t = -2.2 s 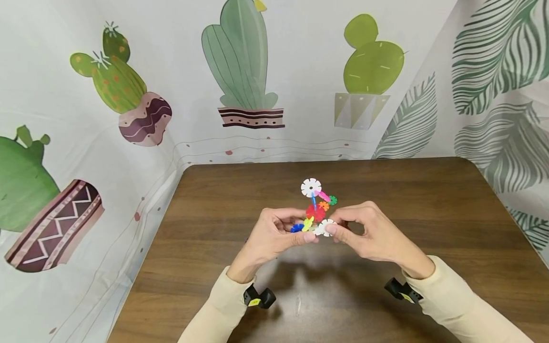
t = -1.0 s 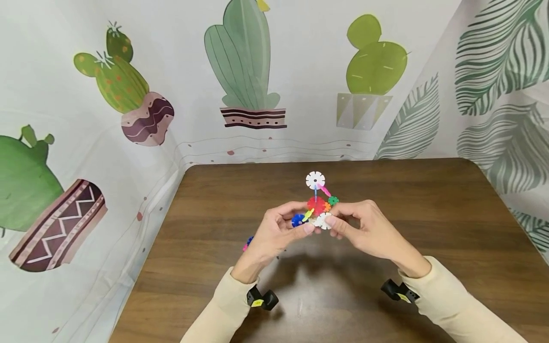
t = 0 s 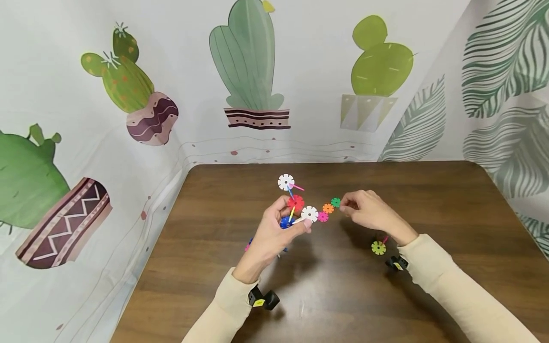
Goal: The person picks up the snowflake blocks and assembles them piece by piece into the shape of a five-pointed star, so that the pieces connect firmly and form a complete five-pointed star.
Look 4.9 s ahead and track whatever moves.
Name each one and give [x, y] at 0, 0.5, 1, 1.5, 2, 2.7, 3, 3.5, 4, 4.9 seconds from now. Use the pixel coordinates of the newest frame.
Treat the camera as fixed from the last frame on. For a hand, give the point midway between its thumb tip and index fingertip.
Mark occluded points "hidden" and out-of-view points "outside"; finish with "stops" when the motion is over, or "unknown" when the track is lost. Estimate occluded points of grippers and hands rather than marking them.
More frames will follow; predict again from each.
large multicolored snowflake block chain: [296, 205] [278, 197] [269, 195] [271, 195] [272, 195] [282, 199] [291, 204] [315, 214] [324, 216] [340, 235]
yellow, brown and pink snowflake cluster: [380, 246] [380, 246] [378, 245] [377, 245] [375, 244] [365, 231] [371, 242] [365, 244] [367, 244] [373, 260]
left hand: [308, 216] [292, 208] [281, 206] [284, 206] [285, 207] [296, 211] [305, 217] [332, 228] [341, 232] [356, 253]
right hand: [344, 212] [374, 243] [338, 235] [357, 239] [370, 246] [365, 229] [371, 240] [361, 245] [361, 248] [368, 264]

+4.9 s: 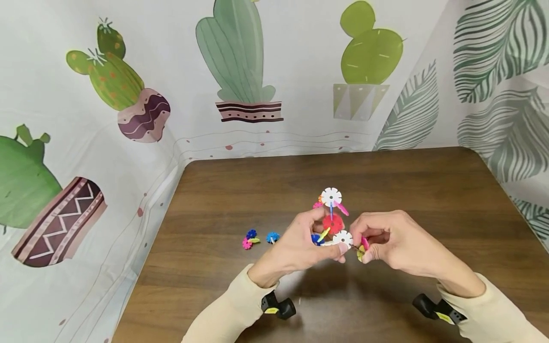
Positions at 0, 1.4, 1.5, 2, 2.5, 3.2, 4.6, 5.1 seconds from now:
large multicolored snowflake block chain: [332, 225] [319, 226] [321, 227] [323, 230] [324, 230] [314, 226] [315, 235] [318, 242]
yellow, brown and pink snowflake cluster: [363, 249] [361, 231] [362, 231] [364, 233] [365, 234] [366, 232] [358, 238] [361, 247]
left hand: [347, 242] [341, 235] [341, 236] [344, 239] [345, 240] [335, 236] [337, 246] [340, 254]
right hand: [360, 253] [366, 243] [367, 245] [372, 245] [372, 247] [374, 246] [353, 250] [365, 268]

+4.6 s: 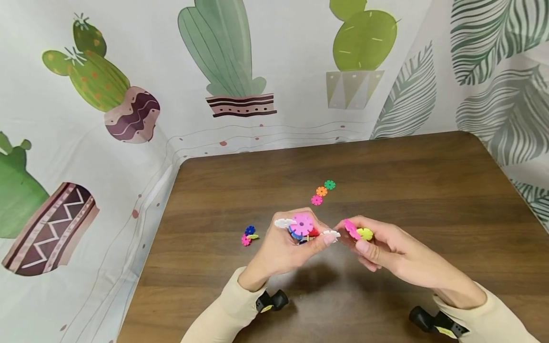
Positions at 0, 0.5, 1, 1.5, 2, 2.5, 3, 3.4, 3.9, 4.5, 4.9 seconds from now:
large multicolored snowflake block chain: [310, 232] [313, 239] [316, 241] [318, 226] [345, 211] [353, 208] [355, 208] [369, 235] [393, 230] [401, 228] [403, 228]
yellow, brown and pink snowflake cluster: [354, 233] [357, 242] [356, 244] [360, 232] [390, 218] [397, 217] [399, 216] [402, 211] [409, 202] [411, 194] [411, 191]
light blue and white snowflake cluster: [271, 234] [271, 234] [271, 234] [271, 234] [271, 234] [271, 234] [277, 234] [277, 234] [280, 226] [274, 234] [275, 235]
left hand: [333, 242] [336, 251] [340, 252] [337, 233] [269, 211] [268, 226] [279, 233] [278, 233] [278, 226] [282, 235] [281, 235]
right hand: [349, 246] [362, 264] [364, 266] [365, 255] [391, 242] [398, 239] [403, 238] [410, 227] [408, 211] [419, 197] [417, 189]

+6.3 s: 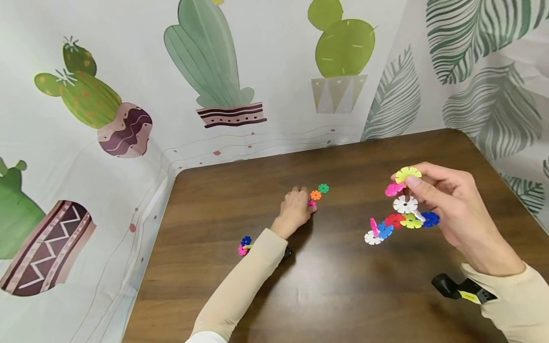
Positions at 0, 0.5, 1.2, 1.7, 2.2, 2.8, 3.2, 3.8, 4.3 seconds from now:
large multicolored snowflake block chain: [395, 221] [393, 223] [378, 226] [373, 232] [368, 235] [368, 241] [365, 242] [350, 223] [342, 217]
yellow, brown and pink snowflake cluster: [402, 183] [399, 183] [382, 186] [375, 193] [366, 198] [362, 203] [360, 204] [350, 187] [345, 181]
single pink snowflake block: [312, 203] [315, 206] [327, 213] [344, 218] [348, 219] [349, 224] [346, 225] [336, 204] [330, 197]
left hand: [313, 204] [320, 212] [332, 216] [345, 221] [349, 222] [348, 229] [345, 229] [335, 208] [328, 201]
right hand: [405, 183] [403, 183] [385, 185] [379, 191] [368, 197] [367, 206] [365, 207] [355, 189] [348, 182]

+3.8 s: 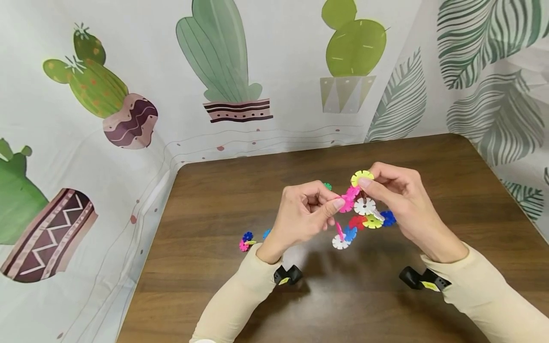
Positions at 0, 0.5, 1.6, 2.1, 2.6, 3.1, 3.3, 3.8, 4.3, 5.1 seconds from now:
large multicolored snowflake block chain: [358, 222] [350, 216] [350, 216] [347, 217] [343, 219] [347, 223] [349, 226] [342, 224] [344, 215] [336, 215]
single pink snowflake block: [345, 203] [339, 196] [339, 199] [338, 198] [337, 200] [341, 203] [340, 206] [335, 206] [321, 195] [332, 198]
left hand: [343, 207] [336, 199] [335, 204] [336, 203] [334, 205] [340, 209] [339, 208] [334, 207] [320, 195] [332, 198]
right hand: [364, 188] [357, 182] [356, 183] [358, 188] [358, 192] [361, 194] [363, 194] [359, 202] [367, 196] [360, 201]

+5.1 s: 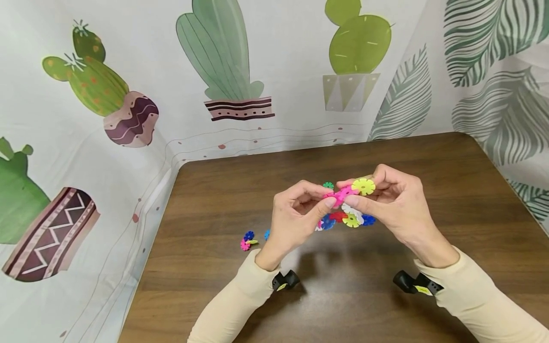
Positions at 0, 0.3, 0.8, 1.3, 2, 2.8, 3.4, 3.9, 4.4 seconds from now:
large multicolored snowflake block chain: [338, 216] [335, 219] [334, 221] [335, 220] [347, 211] [351, 209] [351, 210] stops
yellow, brown and pink snowflake cluster: [357, 190] [354, 190] [353, 192] [352, 192] [364, 181] stops
single pink snowflake block: [335, 199] [332, 201] [333, 201] [334, 202] [342, 190] stops
light blue and white snowflake cluster: [267, 234] [267, 234] [267, 234] [267, 234] [267, 234] [274, 233] [273, 227] [275, 221] [275, 213]
left hand: [335, 199] [332, 202] [332, 204] [334, 202] [283, 193] [276, 231] [276, 228] [280, 221] [278, 211]
right hand: [363, 203] [361, 202] [357, 202] [357, 203] [370, 186] stops

